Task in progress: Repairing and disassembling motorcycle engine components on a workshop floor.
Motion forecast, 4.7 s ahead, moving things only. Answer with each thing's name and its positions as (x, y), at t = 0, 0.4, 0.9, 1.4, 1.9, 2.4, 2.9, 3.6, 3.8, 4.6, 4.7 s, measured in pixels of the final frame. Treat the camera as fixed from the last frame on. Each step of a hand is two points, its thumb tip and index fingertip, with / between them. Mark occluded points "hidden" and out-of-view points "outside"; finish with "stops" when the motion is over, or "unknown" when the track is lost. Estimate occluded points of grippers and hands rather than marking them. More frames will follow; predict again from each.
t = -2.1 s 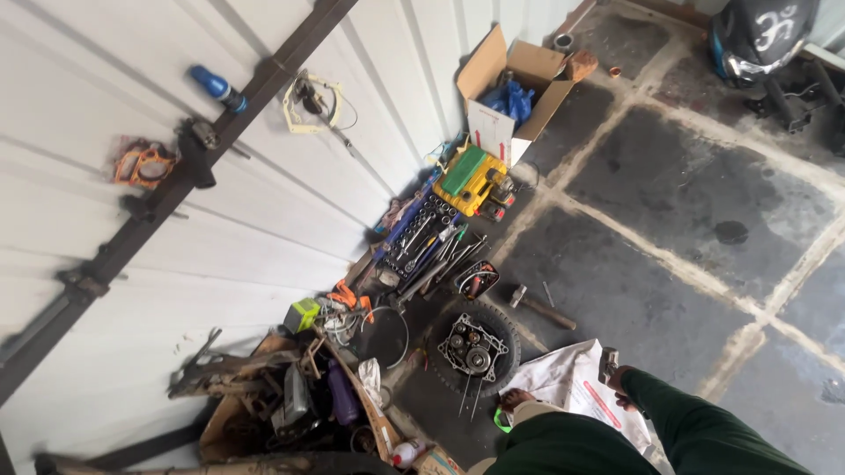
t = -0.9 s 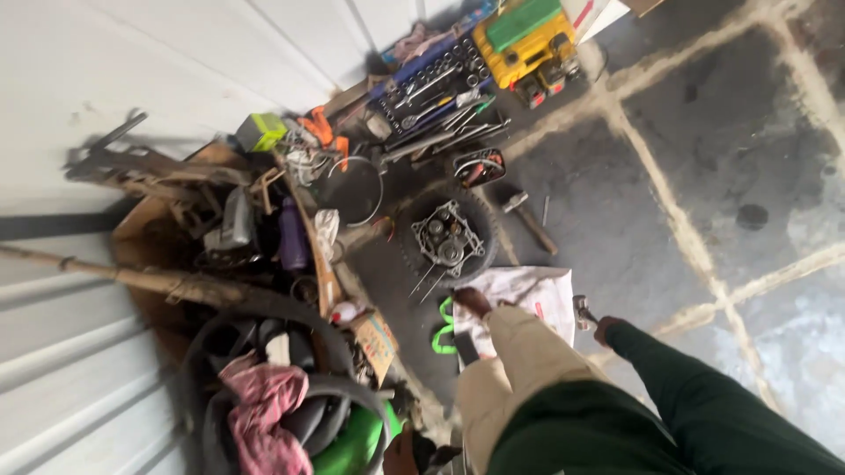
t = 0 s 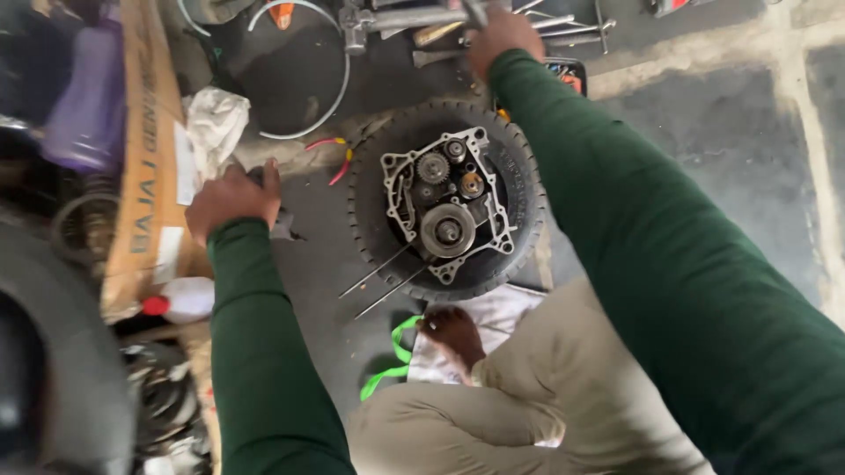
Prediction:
silver metal mallet: (475, 13) (445, 143) (471, 227) (548, 165) (588, 159) (609, 173) (562, 209) (536, 213) stops
dark grey cloth: (275, 218) (267, 253) (377, 294) (557, 237) stops
crankshaft with connecting rod: (448, 231) (448, 231) (448, 231) (448, 231) (427, 235) (426, 237) (417, 238) (412, 250) stops
left hand: (268, 162)/(237, 180) (272, 219)/(236, 229) (323, 313)/(323, 262) (386, 269)/(381, 257) (409, 248)/(399, 251) (393, 265)/(381, 257) (389, 262)/(377, 264) (389, 264)/(385, 272) stops
right hand: (470, 33)/(489, 17) (453, 173)/(457, 166) (450, 276)/(463, 239) (561, 200)/(559, 175) (587, 193)/(600, 178) (618, 202)/(624, 185) (573, 229)/(572, 207) (413, 291)/(415, 231) stops

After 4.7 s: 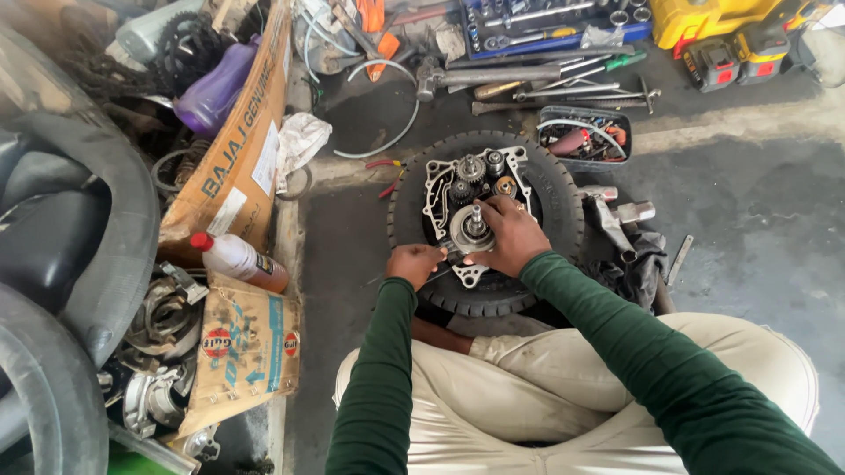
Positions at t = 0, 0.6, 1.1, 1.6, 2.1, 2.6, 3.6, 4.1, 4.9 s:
left hand: (443, 251)/(438, 260) (421, 260)/(417, 273) (418, 261)/(416, 270) stops

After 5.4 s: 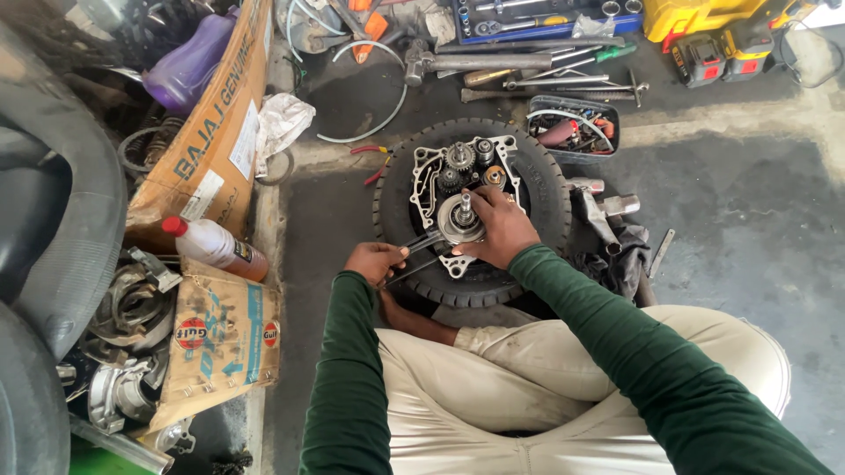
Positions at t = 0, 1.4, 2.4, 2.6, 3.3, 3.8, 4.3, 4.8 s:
silver metal mallet: (595, 215) (595, 215) (608, 199) (616, 204) (616, 204) (613, 203) (646, 128) (686, 128)
dark grey cloth: (618, 260) (618, 260) (618, 260) (617, 294) (579, 336) (546, 354) (571, 315) (588, 271)
left hand: (406, 249)/(404, 256) (406, 248)/(404, 255) (402, 237)/(392, 243) (388, 228)/(376, 230) (506, 304)/(504, 286) (481, 299)/(463, 282) (475, 229)/(452, 203) (464, 200)/(457, 198)
right hand: (458, 252)/(468, 191) (476, 241)/(481, 188) (607, 250)/(601, 233) (589, 298)/(566, 266) (525, 263)/(522, 273) (623, 221)/(632, 209) (636, 167)/(643, 169) (657, 166)/(659, 176)

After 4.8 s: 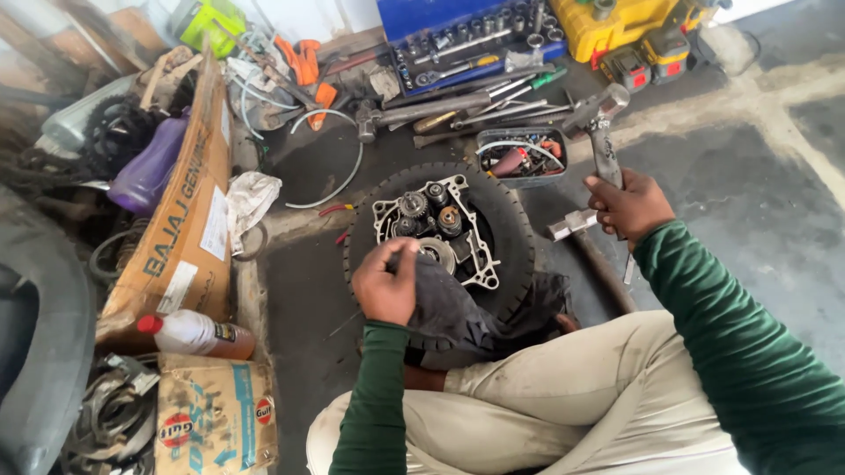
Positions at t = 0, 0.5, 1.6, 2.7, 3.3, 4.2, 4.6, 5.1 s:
silver metal mallet: (602, 142) (613, 147) (596, 148) (420, 241) (420, 236) (417, 234) (422, 240) (433, 233)
dark grey cloth: (475, 313) (450, 314) (488, 290) (352, 355) (355, 358) (333, 367) (363, 363) (367, 361)
left hand: (410, 241)/(405, 240) (343, 264)/(330, 274) (411, 239)/(411, 224) (437, 249)/(421, 241) (436, 247)/(418, 240) (435, 247)/(426, 238) stops
right hand: (589, 179)/(594, 187) (598, 180)/(608, 189) (585, 181)/(583, 191) (451, 255)/(436, 217) (447, 260)/(431, 216) (448, 258)/(431, 216) (454, 255)/(437, 213) (464, 254)/(450, 212)

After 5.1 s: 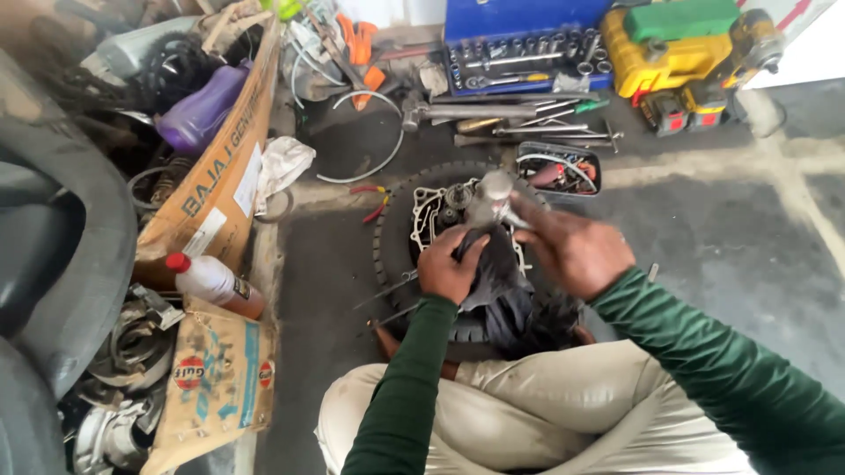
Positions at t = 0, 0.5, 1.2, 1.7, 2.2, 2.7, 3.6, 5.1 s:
silver metal mallet: (506, 208) (480, 227) (542, 202) (528, 214) (508, 228) (503, 230) (506, 217) (491, 230)
left hand: (484, 235)/(470, 223) (484, 237)/(470, 237) (482, 233)/(475, 216) (460, 217)/(461, 211) (481, 239)/(468, 223) (482, 242)/(470, 225) (488, 239)/(474, 234) (490, 239)/(479, 226)
right hand: (522, 238)/(515, 195) (507, 246)/(488, 201) (552, 229)/(554, 192) (538, 239)/(536, 208) (516, 262)/(516, 229) (512, 247)/(529, 227) (510, 244)/(527, 220) (501, 247)/(517, 231)

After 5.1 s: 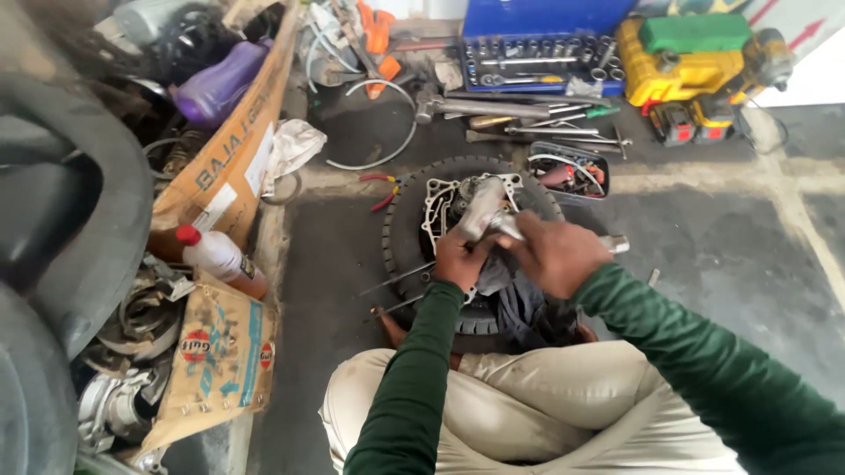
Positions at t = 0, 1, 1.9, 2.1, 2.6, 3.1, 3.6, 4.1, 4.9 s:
silver metal mallet: (500, 223) (511, 213) (505, 229) (518, 198) (514, 198) (497, 204) (492, 202) (498, 201) (510, 217)
left hand: (495, 236)/(485, 222) (486, 232)/(479, 220) (485, 240)/(477, 230) (486, 236)/(475, 225) (483, 236)/(475, 223) (485, 235)/(476, 221) (484, 234)/(472, 218) (482, 236)/(471, 223) (480, 234)/(468, 216)
right hand: (510, 240)/(526, 226) (516, 231)/(530, 239) (510, 243)/(530, 228) (515, 229)/(532, 202) (513, 230)/(530, 209) (501, 232)/(516, 205) (501, 229)/(515, 204) (500, 229)/(516, 206) (515, 236)/(532, 223)

